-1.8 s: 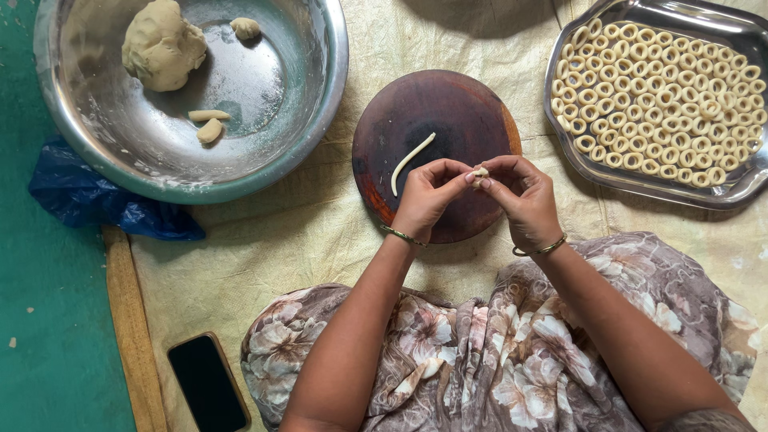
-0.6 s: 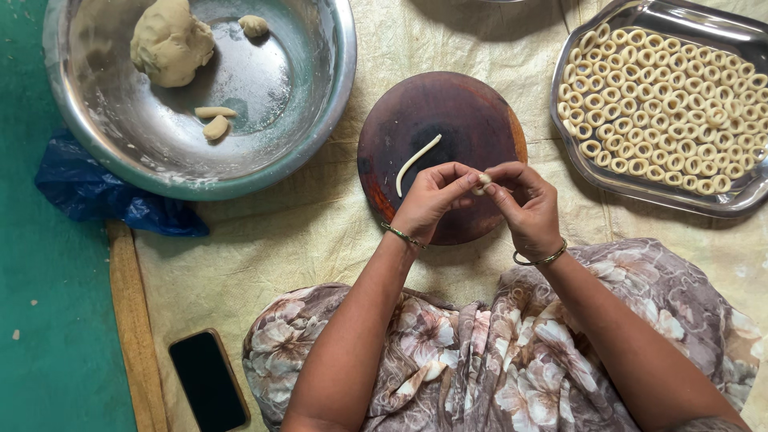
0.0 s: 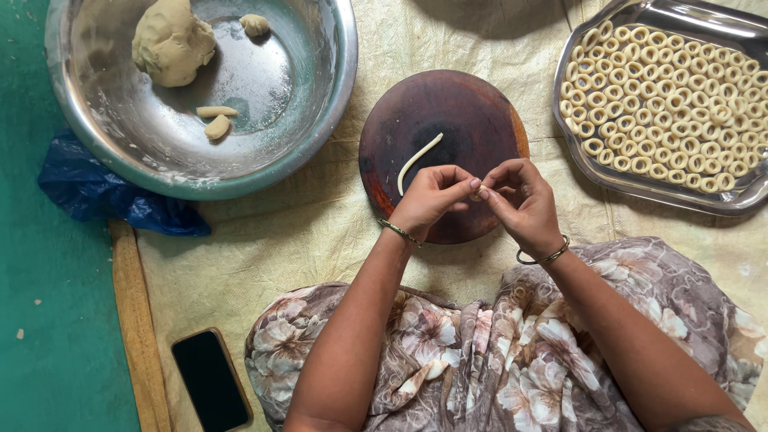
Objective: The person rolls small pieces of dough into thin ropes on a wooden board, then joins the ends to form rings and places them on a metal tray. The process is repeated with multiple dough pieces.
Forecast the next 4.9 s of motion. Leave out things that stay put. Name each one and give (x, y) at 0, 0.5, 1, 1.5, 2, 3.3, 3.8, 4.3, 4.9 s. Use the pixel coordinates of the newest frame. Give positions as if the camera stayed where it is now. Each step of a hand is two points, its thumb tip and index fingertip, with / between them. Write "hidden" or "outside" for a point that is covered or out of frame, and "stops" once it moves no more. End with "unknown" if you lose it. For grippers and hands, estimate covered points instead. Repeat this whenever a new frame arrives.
small dough ring: (480, 192) (475, 194) (476, 201) (486, 220) (465, 203) (469, 212) (469, 210) stops
left hand: (477, 181)/(478, 188) (470, 176)/(472, 190) (468, 191)/(472, 198) (478, 213)/(483, 214) (461, 201)/(463, 203) (471, 220)/(466, 212) (466, 216)/(462, 208) (469, 213)/(467, 201) (465, 207)/(463, 203)
right hand: (483, 191)/(491, 177) (483, 194)/(481, 185) (491, 199)/(492, 159) (497, 217)/(497, 196) (495, 220)/(494, 203) (478, 213)/(473, 201) (481, 212)/(472, 197) (481, 207)/(477, 192) (475, 202)/(472, 190)

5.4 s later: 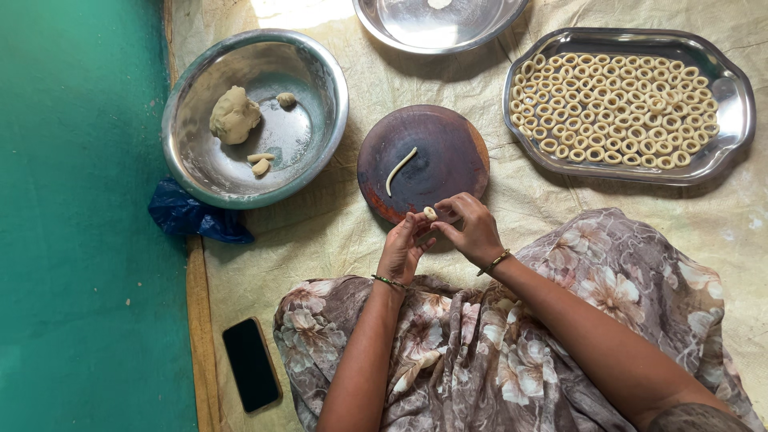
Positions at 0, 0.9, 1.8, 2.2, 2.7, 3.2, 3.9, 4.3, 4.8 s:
small dough ring: (430, 214) (438, 231) (434, 231) (433, 225) (431, 226) (434, 223) (440, 230) (429, 215) (420, 211)
left hand: (409, 214)/(427, 217) (438, 230)/(438, 223) (434, 228)/(430, 219) (428, 224)/(425, 213) (425, 222)/(421, 212) (427, 222)/(425, 214) (436, 227)/(438, 230) (421, 217)/(427, 218) (424, 225)/(420, 211)
right hand: (434, 225)/(439, 207) (444, 230)/(443, 230) (437, 226)/(435, 220) (437, 223)/(431, 215) (442, 216)/(436, 206) stops

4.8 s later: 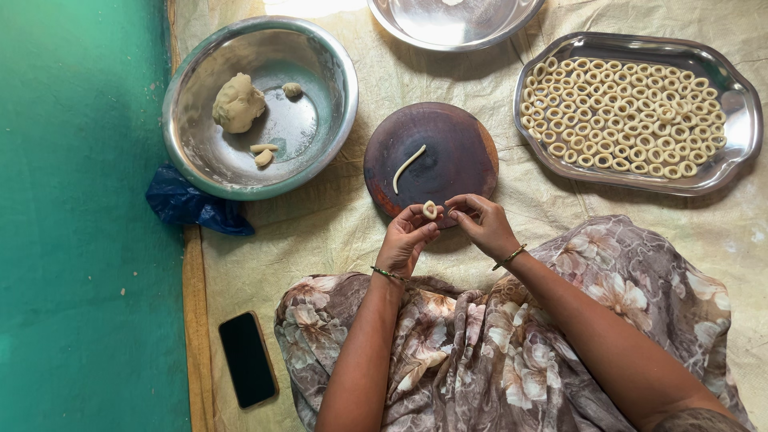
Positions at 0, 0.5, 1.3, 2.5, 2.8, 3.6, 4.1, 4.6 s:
left hand: (434, 225)/(430, 210) (418, 211)/(424, 210) (421, 211)/(424, 207) (416, 210)/(420, 205) (415, 211)/(422, 207) (419, 209)/(430, 211) (416, 207)/(431, 211) (412, 205)/(431, 204)

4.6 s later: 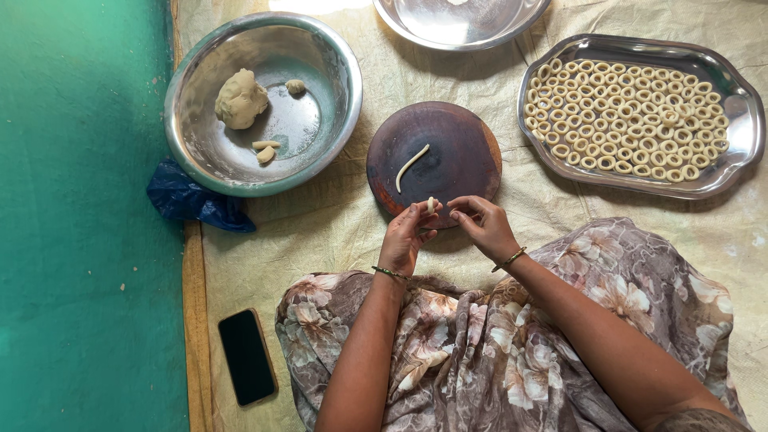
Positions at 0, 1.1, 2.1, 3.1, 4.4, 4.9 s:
small dough ring: (431, 205) (511, 152) (539, 152) hidden hidden hidden
thin dough rope: (409, 163) (409, 163) (409, 163) (394, 169) (423, 202) (437, 197)
left hand: (414, 204)/(433, 203) (426, 211)/(424, 206) (415, 210)/(415, 209) (373, 193)/(382, 201) (434, 217)/(437, 208) (425, 211)/(429, 208)
right hand: (454, 214)/(450, 206) (518, 151)/(517, 148) (544, 147)/(548, 152) (489, 138)/(489, 134) (434, 192)/(429, 188) (464, 196)/(453, 188)

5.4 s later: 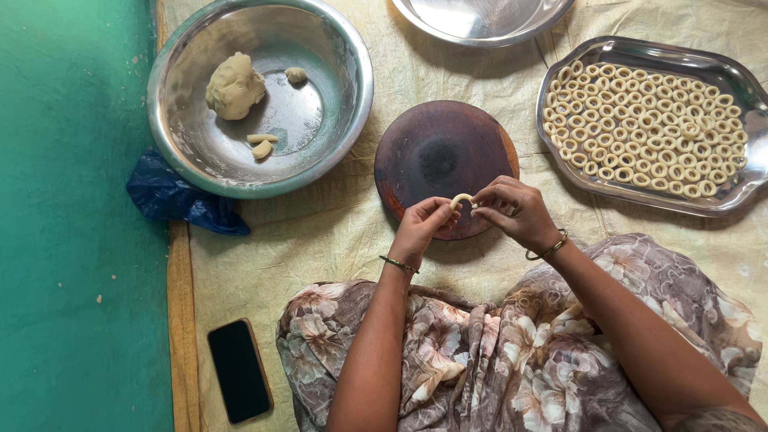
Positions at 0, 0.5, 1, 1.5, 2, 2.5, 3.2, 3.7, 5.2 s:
thin dough rope: (462, 198) (461, 206) (463, 214) (460, 213) (459, 220) (459, 229) (477, 203) (476, 201) (468, 208)
left hand: (450, 205)/(457, 207) (457, 213)/(459, 209) (461, 216)/(462, 219) (451, 208)/(456, 212) (457, 217)/(462, 221) (456, 224)/(457, 228) (432, 195)/(433, 190) (462, 198)/(466, 200) (461, 201)/(466, 206)
right hand: (474, 212)/(475, 202) (465, 216)/(473, 207) (462, 224)/(475, 217) (480, 195)/(483, 197) (465, 218)/(456, 211) (462, 231)/(461, 219) (483, 202)/(481, 195) (478, 197)/(475, 194) (478, 202)/(476, 175)

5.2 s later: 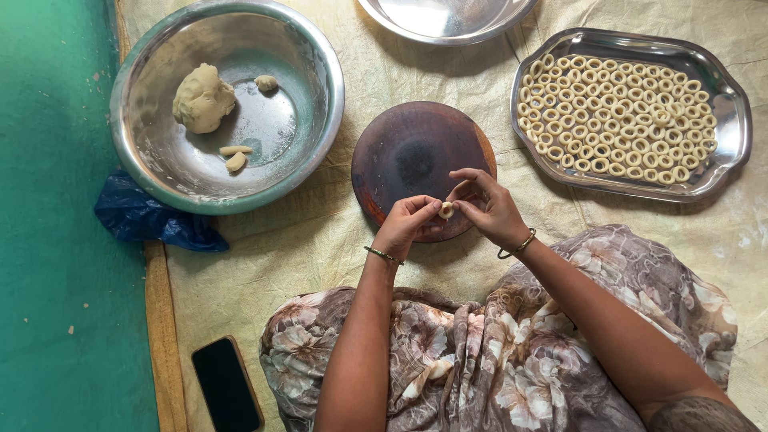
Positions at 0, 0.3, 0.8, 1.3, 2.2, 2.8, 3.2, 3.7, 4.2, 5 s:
right hand: (456, 203)/(452, 176) (453, 206)/(449, 179) (450, 203)/(447, 185) (449, 206)/(445, 190) (453, 199)/(450, 193) (450, 203)/(447, 191) (450, 204)/(448, 189) (456, 206)/(443, 191) (459, 194)/(453, 182) (449, 202)/(444, 196)

